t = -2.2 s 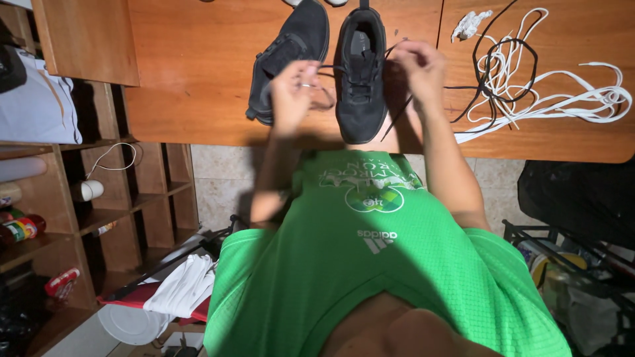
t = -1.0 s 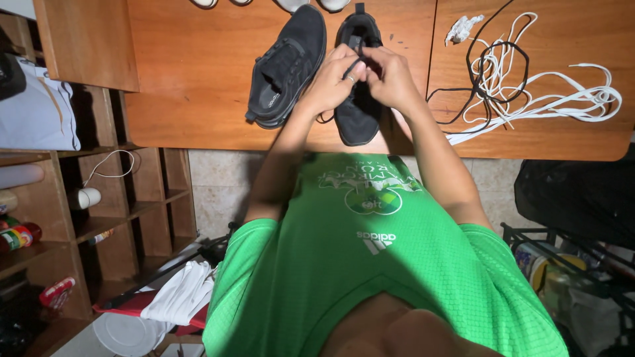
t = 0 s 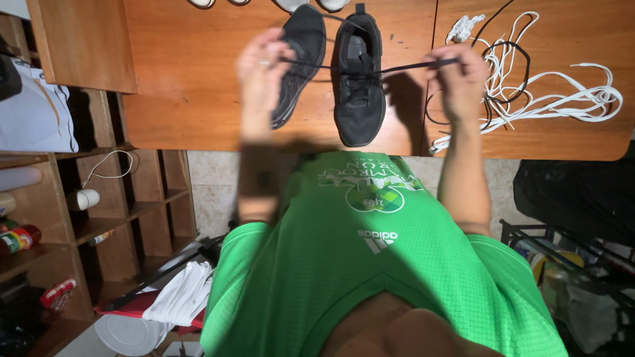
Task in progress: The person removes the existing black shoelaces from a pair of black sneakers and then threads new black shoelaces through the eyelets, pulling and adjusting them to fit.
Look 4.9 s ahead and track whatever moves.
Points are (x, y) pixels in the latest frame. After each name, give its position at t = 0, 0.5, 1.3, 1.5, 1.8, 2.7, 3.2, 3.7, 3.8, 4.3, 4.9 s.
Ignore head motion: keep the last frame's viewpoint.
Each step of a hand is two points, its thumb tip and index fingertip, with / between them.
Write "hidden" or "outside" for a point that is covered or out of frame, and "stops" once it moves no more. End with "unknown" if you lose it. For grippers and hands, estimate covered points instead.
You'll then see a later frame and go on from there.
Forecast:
left hand: (274, 50)/(276, 36) (298, 70)/(295, 49) (355, 104)/(354, 95) (351, 114)/(351, 111) (355, 125)/(354, 121) (371, 102)/(366, 90) (384, 128)/(383, 123) (386, 125)/(385, 123) (385, 125)/(389, 124) (332, 85)/(331, 84) (347, 78)/(349, 76)
right hand: (444, 51)/(436, 53) (398, 82)/(390, 86) (381, 68)/(368, 55) (369, 62)/(362, 44) (363, 54)/(362, 53) stops

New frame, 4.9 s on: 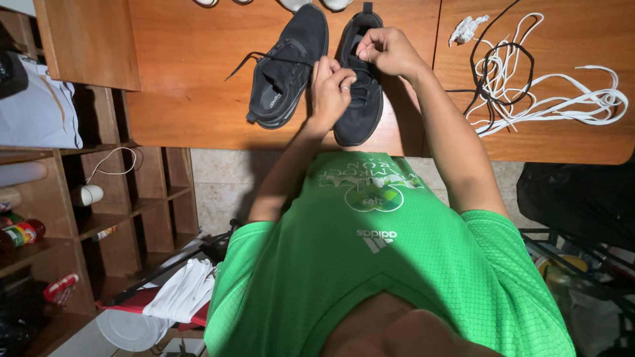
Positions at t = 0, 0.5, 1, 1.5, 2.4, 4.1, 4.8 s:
left hand: (350, 79)/(352, 76) (354, 84)/(356, 79) (360, 78)/(357, 76) (357, 79)/(354, 76) (349, 79)/(347, 78) (349, 98)/(347, 72) (350, 98)/(336, 64)
right hand: (363, 53)/(362, 52) (370, 57)/(368, 47) (374, 75)/(378, 61) (366, 67)/(366, 52) (376, 65)/(369, 64) unknown

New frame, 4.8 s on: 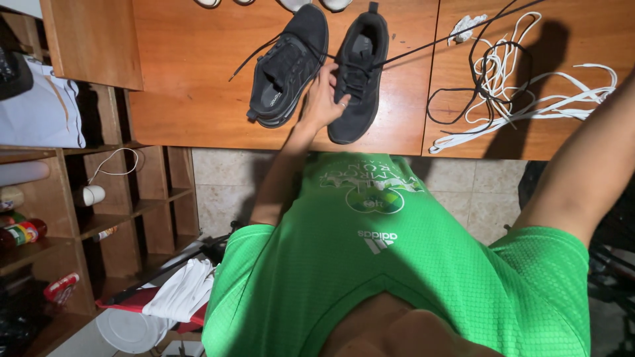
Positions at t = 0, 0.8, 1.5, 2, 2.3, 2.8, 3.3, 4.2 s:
black shoelace: (359, 72) (360, 74) (363, 74) (375, 71) (373, 76) (374, 77) (375, 74) hidden
left hand: (349, 98)/(335, 64) (272, 41)/(273, 40) (227, 47)/(217, 44) (365, 80)/(374, 65) (362, 86)/(373, 76) (370, 69)/(376, 62) (376, 67)/(378, 62) unknown
right hand: (619, 18)/(615, 24) (626, 29)/(617, 32) (521, 42)/(533, 35) (394, 74)/(394, 63) (390, 72)/(387, 67) (384, 80)/(385, 74) (381, 69)/(391, 72) (387, 48)/(391, 43)

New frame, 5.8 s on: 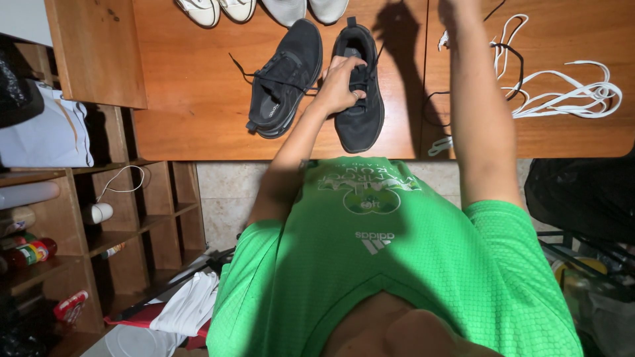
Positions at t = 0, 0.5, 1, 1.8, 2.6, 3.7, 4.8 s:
left hand: (364, 98)/(364, 65) (355, 88)/(363, 68) (342, 81)/(343, 52) (157, 106)/(159, 97) (360, 66)/(359, 52) (349, 76)/(348, 70) (346, 84)/(345, 73)

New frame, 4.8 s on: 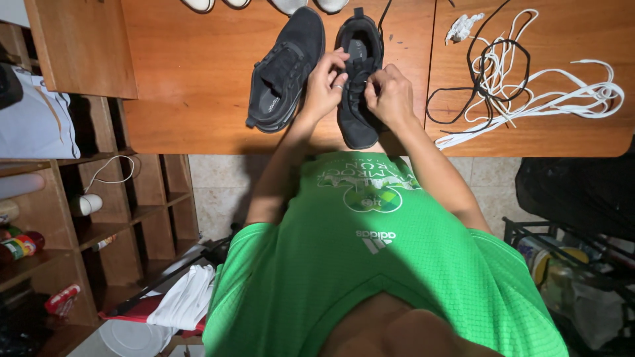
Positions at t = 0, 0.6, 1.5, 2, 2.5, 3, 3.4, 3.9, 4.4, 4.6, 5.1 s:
left hand: (344, 76)/(344, 66) (346, 79)/(350, 72) (349, 71)/(362, 53) (350, 76)/(351, 65) (351, 82)/(352, 71) (352, 79)/(351, 76) (337, 62)/(334, 61) outside (105, 23)/(108, 23) (101, 35)/(108, 35) (324, 100)/(325, 92)
right hand: (370, 84)/(372, 82) (371, 80)/(370, 76) (372, 77)/(371, 71) (370, 77)/(371, 71) (370, 78)/(369, 73) (367, 79)/(374, 77) (382, 68)/(376, 66) (389, 65)/(377, 48) (392, 64)/(382, 55) (396, 61)/(388, 54) (377, 58)/(368, 52)

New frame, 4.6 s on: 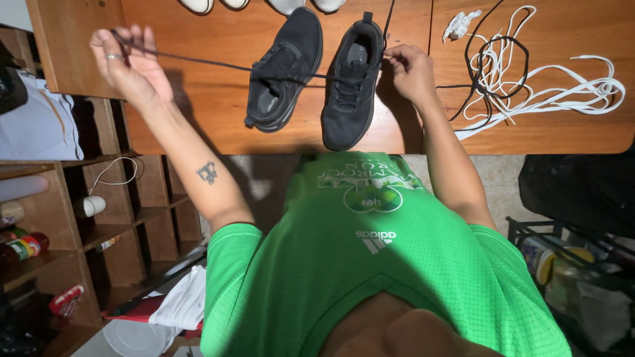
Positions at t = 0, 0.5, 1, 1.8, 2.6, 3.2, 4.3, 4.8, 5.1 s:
black shoelace: (347, 81) (348, 87) (345, 87) (345, 86) (346, 78) (340, 80) (352, 86) (361, 87) (361, 87)
left hand: (103, 36)/(110, 35) (324, 100)/(325, 92) (337, 86)/(333, 89) (336, 85)/(334, 87) (340, 71)/(336, 61) (336, 53)/(331, 52) (175, 12)/outside (369, 76)/(367, 65) (360, 66)/(357, 60)
right hand: (397, 62)/(388, 54) (377, 58)/(368, 52) (359, 63)/(344, 58) (352, 65)/(338, 62) (348, 55)/(346, 53) (354, 84)/(356, 56) (396, 49)/(395, 41) (375, 98)/(377, 64) (382, 82)/(377, 57)

